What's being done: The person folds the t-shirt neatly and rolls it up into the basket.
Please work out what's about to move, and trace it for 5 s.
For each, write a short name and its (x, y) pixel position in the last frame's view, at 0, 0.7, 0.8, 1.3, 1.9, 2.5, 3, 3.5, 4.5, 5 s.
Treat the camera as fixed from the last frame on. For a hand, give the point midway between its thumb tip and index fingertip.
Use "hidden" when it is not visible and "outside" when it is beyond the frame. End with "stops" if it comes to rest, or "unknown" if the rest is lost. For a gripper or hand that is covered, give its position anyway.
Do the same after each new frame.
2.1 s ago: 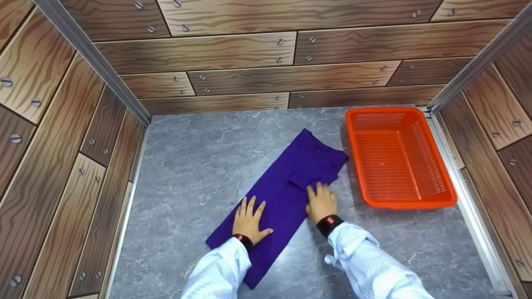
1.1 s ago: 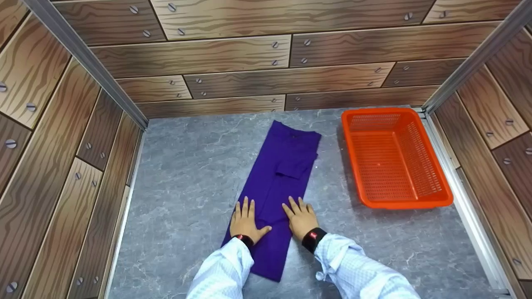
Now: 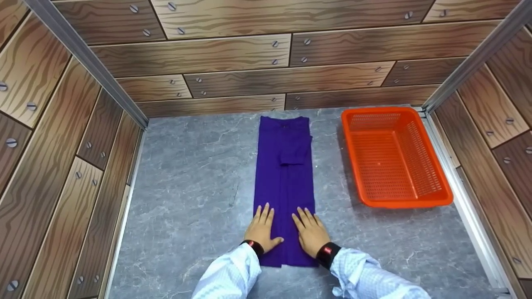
purple t-shirt: (284, 188) (285, 185) (285, 185) (285, 186) (285, 186) (286, 192) (287, 198) (285, 183) (284, 175) (284, 174)
left hand: (285, 225) (281, 223) (276, 219) (265, 223) (270, 243) (267, 260) (270, 266) (267, 230) (266, 198) (275, 205)
right hand: (303, 225) (306, 217) (310, 213) (322, 219) (321, 246) (325, 260) (328, 262) (326, 227) (323, 196) (310, 202)

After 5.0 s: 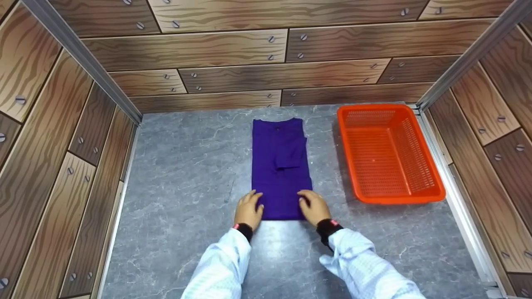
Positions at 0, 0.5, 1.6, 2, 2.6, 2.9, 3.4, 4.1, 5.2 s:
purple t-shirt: (279, 170) (280, 170) (280, 184) (280, 189) (282, 196) (283, 200) (283, 199) (283, 197) (282, 190)
left hand: (270, 201) (276, 215) (276, 232) (276, 237) (275, 246) (274, 249) (274, 246) (274, 239) (267, 205)
right hand: (305, 199) (298, 211) (300, 229) (301, 234) (301, 243) (302, 247) (311, 245) (323, 236) (316, 205)

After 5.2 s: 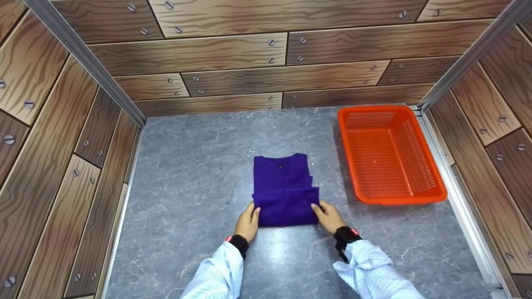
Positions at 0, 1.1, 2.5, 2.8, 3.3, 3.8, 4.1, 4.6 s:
purple t-shirt: (283, 191) (282, 203) stops
left hand: (268, 206) (264, 215) (282, 225) (277, 232) (276, 227) (280, 230) (276, 225) (274, 225)
right hand: (318, 206) (319, 212) (302, 220) (308, 228) (302, 229) (302, 224) (305, 224) (313, 224)

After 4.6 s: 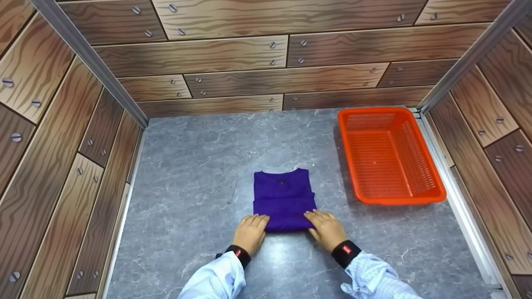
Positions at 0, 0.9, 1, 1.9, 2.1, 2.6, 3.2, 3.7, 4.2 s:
purple t-shirt: (283, 201) (286, 217) (287, 216) (287, 213) (287, 210) (287, 212) stops
left hand: (274, 225) (271, 225) (271, 222) (268, 214) (266, 211) (265, 208) (266, 209) (283, 215) (284, 218)
right hand: (313, 223) (322, 223) (322, 220) (322, 209) (322, 206) (323, 205) (324, 206) (303, 214) (305, 217)

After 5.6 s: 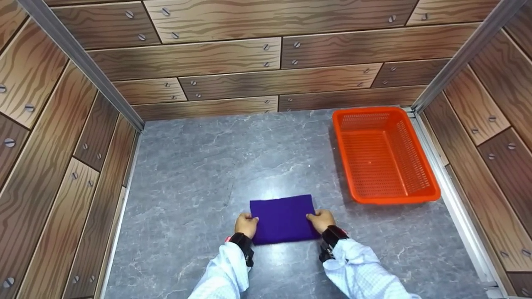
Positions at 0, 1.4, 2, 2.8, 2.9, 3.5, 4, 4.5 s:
purple t-shirt: (283, 219) (297, 191) (336, 175) (369, 166) (371, 165) (386, 166) (380, 169) (376, 174)
left hand: (263, 219) (275, 189) (314, 176) (345, 169) (347, 168) (364, 172) (371, 173) (375, 179)
right hand: (317, 220) (333, 189) (373, 177) (407, 166) (410, 165) (423, 165) (411, 170) (401, 177)

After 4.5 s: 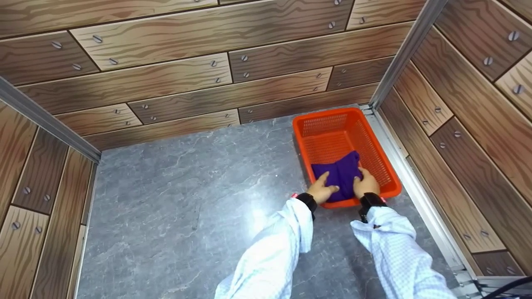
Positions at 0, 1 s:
purple t-shirt: (339, 176) (352, 178)
left hand: (339, 182) (295, 185)
right hand: (363, 175) (315, 171)

